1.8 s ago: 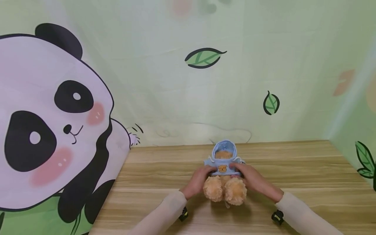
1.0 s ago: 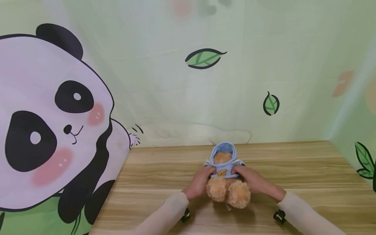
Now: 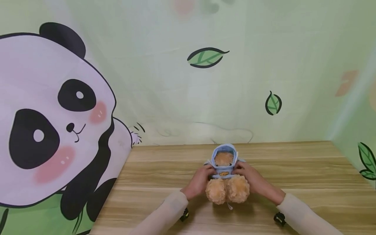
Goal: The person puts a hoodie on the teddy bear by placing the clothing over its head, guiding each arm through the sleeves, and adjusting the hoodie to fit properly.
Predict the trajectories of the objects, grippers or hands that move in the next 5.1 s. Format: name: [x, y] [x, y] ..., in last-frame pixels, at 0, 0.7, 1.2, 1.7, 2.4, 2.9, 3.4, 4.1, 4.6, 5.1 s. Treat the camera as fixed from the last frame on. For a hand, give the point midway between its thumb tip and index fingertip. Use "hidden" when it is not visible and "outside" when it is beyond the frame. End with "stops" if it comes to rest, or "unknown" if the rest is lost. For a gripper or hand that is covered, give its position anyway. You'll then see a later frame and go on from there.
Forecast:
light blue toy hoodie: [224, 168] [226, 167] [226, 166] [226, 170] [227, 171] [226, 170] [225, 165] [223, 163] [224, 161] [229, 152]
left hand: [210, 172] [214, 172] [216, 170] [215, 173] [217, 173] [217, 172] [209, 163] [212, 175] [213, 168] [210, 158]
right hand: [227, 173] [231, 172] [229, 171] [226, 174] [228, 175] [227, 174] [232, 166] [226, 167] [224, 168] [223, 160]

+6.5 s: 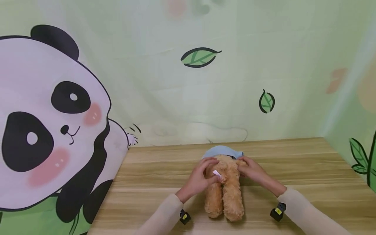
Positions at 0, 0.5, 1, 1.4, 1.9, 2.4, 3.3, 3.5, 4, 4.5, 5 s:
tan teddy bear: [226, 176] [224, 176] [223, 177] [224, 178] [225, 179] [224, 180] [224, 183] [225, 183] [226, 181] [227, 183] [227, 185]
light blue toy hoodie: [222, 151] [221, 152] [221, 152] [222, 152] [222, 154] [222, 156] [221, 160] [221, 160] [221, 159] [221, 161] [222, 163]
left hand: [215, 164] [210, 155] [211, 159] [212, 163] [213, 168] [212, 169] [213, 172] [214, 173] [214, 170] [213, 175] [214, 175]
right hand: [230, 161] [226, 157] [225, 157] [223, 159] [224, 164] [224, 166] [225, 168] [225, 170] [226, 168] [227, 171] [226, 173]

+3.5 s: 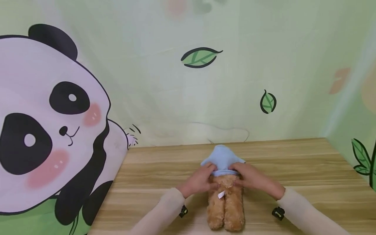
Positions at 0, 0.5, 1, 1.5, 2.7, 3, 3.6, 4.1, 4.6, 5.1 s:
light blue toy hoodie: [222, 161] [222, 160] [222, 162] [222, 163] [224, 164] [224, 165] [225, 166] stops
left hand: [214, 174] [214, 171] [214, 176] [215, 176] [216, 175] [214, 177] [215, 179] [214, 180] [215, 179] [214, 183]
right hand: [225, 171] [226, 169] [228, 172] [227, 174] [223, 175] [223, 177] [227, 181] [229, 181] [230, 186] [228, 184]

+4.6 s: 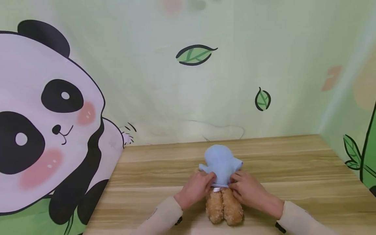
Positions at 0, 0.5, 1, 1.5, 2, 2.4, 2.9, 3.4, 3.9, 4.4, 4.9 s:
left hand: [211, 176] [210, 180] [208, 169] [208, 154] [211, 149] stops
right hand: [225, 182] [224, 180] [224, 171] [221, 154] [218, 147] [217, 148] stops

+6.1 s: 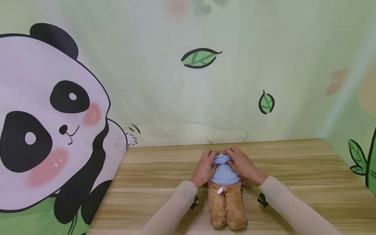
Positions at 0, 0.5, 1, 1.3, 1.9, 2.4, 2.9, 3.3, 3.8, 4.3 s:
tan teddy bear: [226, 188] [225, 189] [225, 190] [226, 191] [226, 190] [227, 189] [226, 183] [225, 180] stops
light blue toy hoodie: [224, 170] [224, 172] [225, 174] [225, 177] [224, 174] [224, 173] [226, 164] [229, 163] [229, 159] [220, 160]
left hand: [214, 155] [214, 157] [215, 160] [215, 162] [203, 161] [210, 167] [202, 163] [212, 164] [212, 163] [219, 166]
right hand: [220, 155] [221, 156] [223, 160] [224, 165] [228, 160] [222, 164] [225, 157] [227, 154] [227, 155] [227, 161]

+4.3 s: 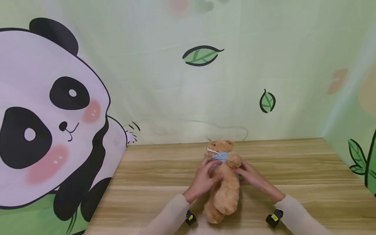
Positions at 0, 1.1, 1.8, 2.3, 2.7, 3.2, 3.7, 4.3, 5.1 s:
light blue toy hoodie: [220, 158] [219, 160] [219, 163] [219, 168] [222, 165] [226, 163] stops
left hand: [219, 164] [211, 166] [210, 169] [207, 170] [213, 167] [220, 167] stops
right hand: [227, 159] [223, 163] [222, 166] [223, 168] [225, 167] [231, 167] [230, 169] [228, 169] [228, 165]

